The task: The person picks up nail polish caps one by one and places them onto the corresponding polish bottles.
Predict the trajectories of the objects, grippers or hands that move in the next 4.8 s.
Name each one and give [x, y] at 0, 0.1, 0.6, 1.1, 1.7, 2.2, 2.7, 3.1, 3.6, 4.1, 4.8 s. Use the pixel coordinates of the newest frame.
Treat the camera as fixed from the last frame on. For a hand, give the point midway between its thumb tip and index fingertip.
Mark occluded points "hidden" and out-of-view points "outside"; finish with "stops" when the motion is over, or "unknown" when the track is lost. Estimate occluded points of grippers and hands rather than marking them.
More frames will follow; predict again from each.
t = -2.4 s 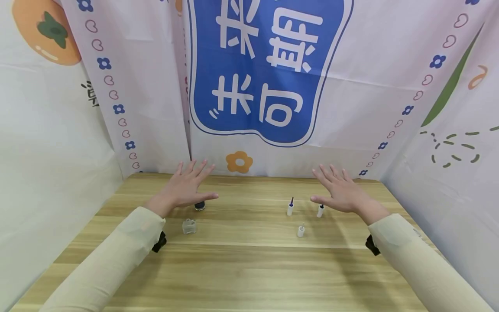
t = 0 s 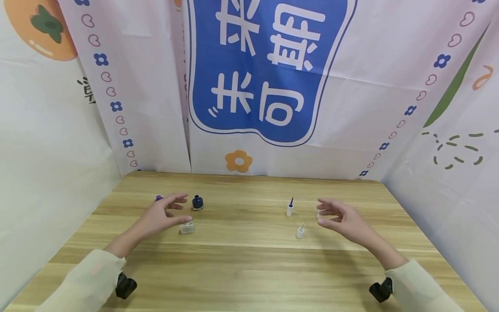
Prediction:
clear nail polish bottle: [187, 228] [187, 228] [187, 228] [188, 226] [187, 226] [188, 226] [187, 226] [187, 223] [192, 217] [201, 213] [219, 214]
white cap with clear brush: [300, 233] [300, 233] [300, 233] [300, 233] [300, 232] [300, 232] [300, 232] [302, 231] [308, 223] [306, 217] [302, 212]
left hand: [183, 205] [182, 208] [182, 220] [182, 224] [181, 227] [182, 227] [182, 227] [180, 224] [186, 217] [195, 213] [213, 215]
right hand: [311, 210] [308, 213] [301, 224] [295, 229] [292, 231] [291, 232] [291, 232] [294, 231] [299, 223] [297, 218] [293, 213]

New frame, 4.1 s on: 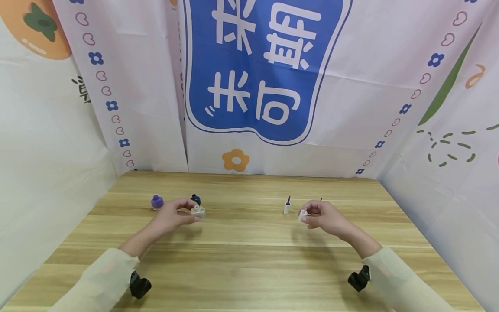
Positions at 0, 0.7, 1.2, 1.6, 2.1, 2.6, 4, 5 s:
clear nail polish bottle: [198, 212] [216, 213] [231, 213] [241, 215] [251, 219] [256, 221] [260, 226] [262, 228]
white cap with clear brush: [302, 215] [299, 211] [295, 208] [290, 206] [285, 207] [282, 209] [276, 215] [272, 215]
left hand: [192, 212] [210, 214] [225, 214] [235, 216] [245, 219] [249, 221] [254, 226] [257, 228]
right hand: [294, 216] [290, 211] [287, 209] [282, 208] [275, 209] [269, 211] [264, 218] [260, 220]

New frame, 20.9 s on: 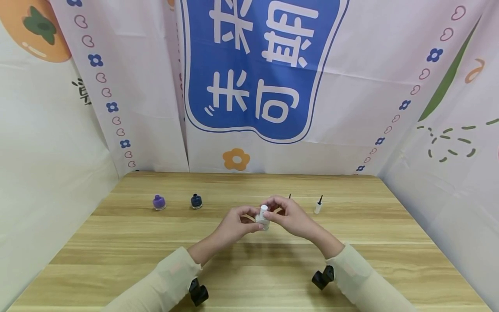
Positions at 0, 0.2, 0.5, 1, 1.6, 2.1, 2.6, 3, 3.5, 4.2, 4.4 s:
clear nail polish bottle: [262, 222] [262, 221] [261, 219] [259, 214] [256, 206] [252, 200] [252, 196] [250, 196] stops
white cap with clear brush: [264, 211] [263, 210] [263, 208] [262, 205] [258, 196] [255, 190] [253, 187] [252, 187] [251, 188] stops
left hand: [257, 220] [256, 219] [254, 216] [250, 212] [247, 205] [244, 198] [243, 195] [242, 194] stops
right hand: [256, 211] [256, 211] [256, 209] [254, 206] [251, 198] [248, 191] [246, 188] [245, 187] [243, 188] stops

